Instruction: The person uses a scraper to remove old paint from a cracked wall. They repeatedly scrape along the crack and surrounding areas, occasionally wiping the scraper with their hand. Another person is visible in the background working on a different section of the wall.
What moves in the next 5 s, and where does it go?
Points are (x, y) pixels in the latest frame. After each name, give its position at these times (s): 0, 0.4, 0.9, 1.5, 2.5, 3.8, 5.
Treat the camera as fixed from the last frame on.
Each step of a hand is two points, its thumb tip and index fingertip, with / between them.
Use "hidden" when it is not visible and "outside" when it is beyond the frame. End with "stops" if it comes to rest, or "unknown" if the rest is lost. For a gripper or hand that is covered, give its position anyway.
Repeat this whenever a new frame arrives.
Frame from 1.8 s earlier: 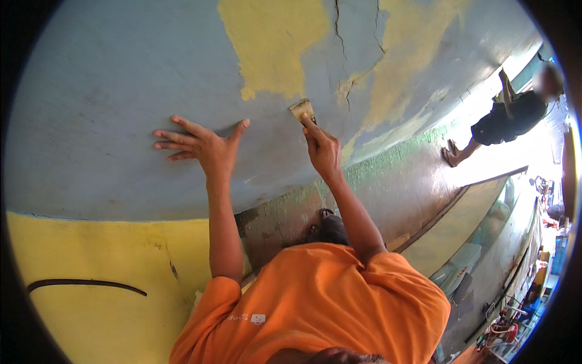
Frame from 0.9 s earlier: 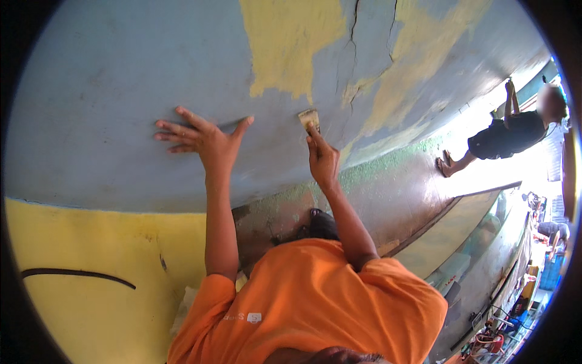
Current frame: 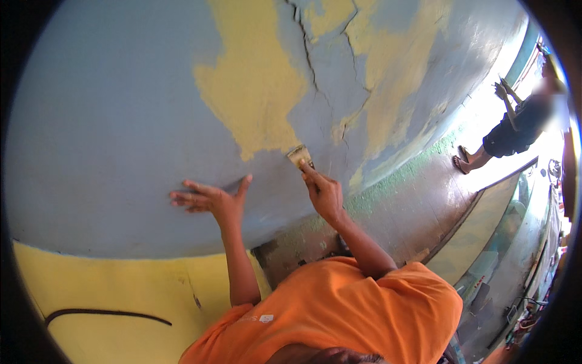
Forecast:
metal paint scraper: (301, 159) (288, 150) (300, 158) (308, 167) (302, 166) (301, 162) (301, 143)
left hand: (247, 176)/(180, 183) (245, 181)/(176, 186) (251, 190)/(185, 187) (249, 188)/(182, 189) unknown
right hand: (302, 171)/(300, 155) (296, 181)/(290, 163) (302, 182)/(301, 163) (308, 186)/(308, 170) (304, 186)/(301, 170) (302, 181)/(299, 165) (304, 172)/(303, 153)

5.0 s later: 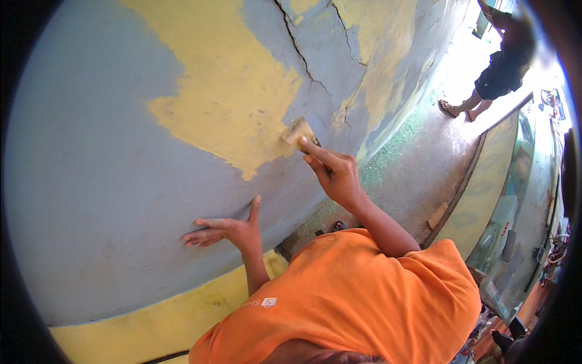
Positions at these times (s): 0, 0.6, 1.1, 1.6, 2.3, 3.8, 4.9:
metal paint scraper: (301, 136) (297, 133) (304, 143) (300, 151) (301, 146) (301, 146) (303, 142)
right hand: (312, 167)/(306, 147) (309, 165)/(302, 144) (312, 167)/(303, 145) (301, 168)/(297, 146) (304, 165)/(301, 144) (306, 165)/(296, 142) (311, 160)/(300, 137)

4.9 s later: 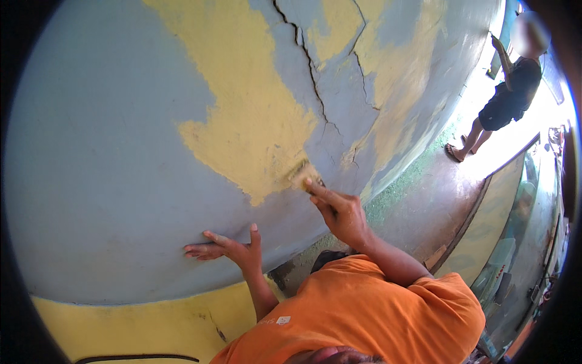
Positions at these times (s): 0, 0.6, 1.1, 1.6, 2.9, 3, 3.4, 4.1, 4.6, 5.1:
metal paint scraper: (306, 177) (299, 176) (304, 179) (302, 162) (283, 157) (293, 177) (296, 164) (294, 180) (292, 178) (284, 171)
right hand: (312, 196)/(304, 173) (309, 202)/(300, 178) (312, 204)/(301, 181) (316, 196)/(305, 169) (304, 193)/(290, 166) (304, 198)/(291, 171) (308, 193)/(296, 165) (301, 202)/(288, 179) (300, 204)/(289, 178) (295, 206)/(285, 182)

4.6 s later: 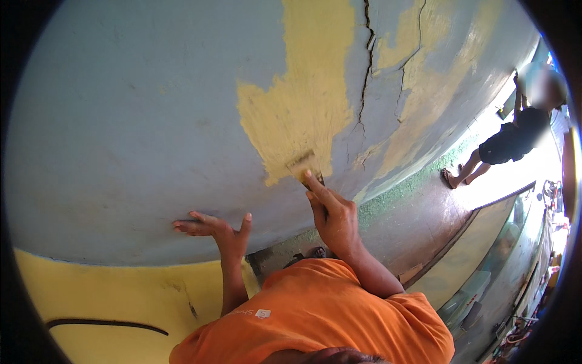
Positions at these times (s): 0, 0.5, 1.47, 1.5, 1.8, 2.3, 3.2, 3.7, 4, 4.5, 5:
metal paint scraper: (306, 168) (300, 160) (352, 255) (350, 256) (363, 259) (397, 261) (340, 185) (340, 180) (339, 170) (338, 177) (339, 171)
right hand: (308, 194)/(305, 168) (303, 196)/(299, 171) (351, 268)/(360, 253) (350, 267)/(359, 252) (361, 270)/(367, 255) (392, 271)/(400, 261) (347, 203)/(343, 187) (346, 194)/(341, 179) (341, 190)/(340, 174) (342, 190)/(342, 175) (337, 190)/(339, 173)

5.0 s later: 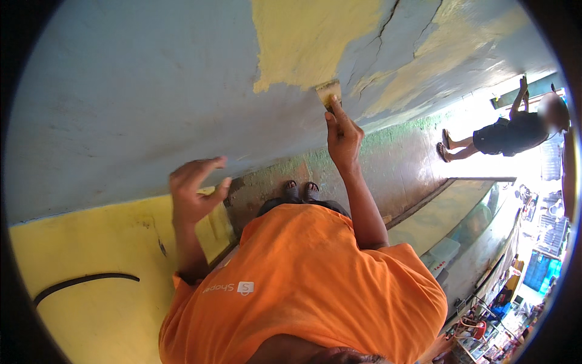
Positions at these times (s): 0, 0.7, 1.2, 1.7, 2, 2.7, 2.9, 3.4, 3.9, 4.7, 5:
metal paint scraper: (330, 96) (330, 76) (324, 103) (341, 71) (332, 82) (325, 79) (321, 83) (318, 74) (323, 87) (322, 61) (322, 59)
left hand: (226, 174)/(223, 157) (186, 136)/(143, 107) (194, 133)/(151, 104) (193, 133)/(149, 106) (193, 129)/(146, 106) (187, 130)/(135, 109) (187, 131)/(131, 110) (190, 130)/(136, 108) (187, 128)/(134, 110) (185, 127)/(133, 104) unknown
right hand: (325, 117)/(330, 98) (324, 109)/(329, 88) (326, 103)/(334, 85) (330, 107)/(334, 90) (325, 106)/(329, 88) (321, 100)/(329, 76) (315, 108)/(324, 82) (316, 109)/(322, 85) (319, 102)/(328, 76) stops

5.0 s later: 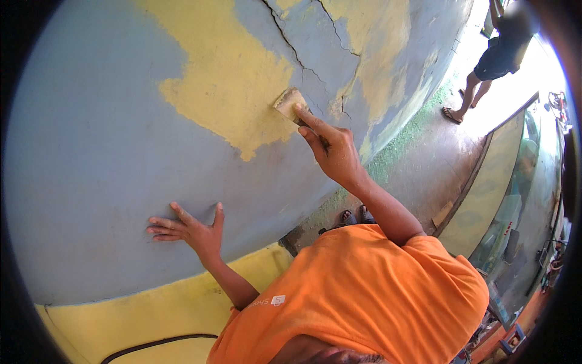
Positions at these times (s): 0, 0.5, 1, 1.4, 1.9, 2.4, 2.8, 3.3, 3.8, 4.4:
metal paint scraper: (293, 106) (297, 123) (292, 110) (293, 115) (298, 114) (302, 106) (305, 71) (365, 64) (470, 31) (400, 73)
right hand: (308, 142)/(302, 120) (304, 138)/(296, 115) (306, 138)/(299, 113) (304, 139)/(297, 114) (306, 132)/(301, 108) (314, 134)/(309, 109) (321, 114)/(320, 85) (381, 95)/(375, 95) (447, 56)/(438, 53) (394, 70)/(394, 79)

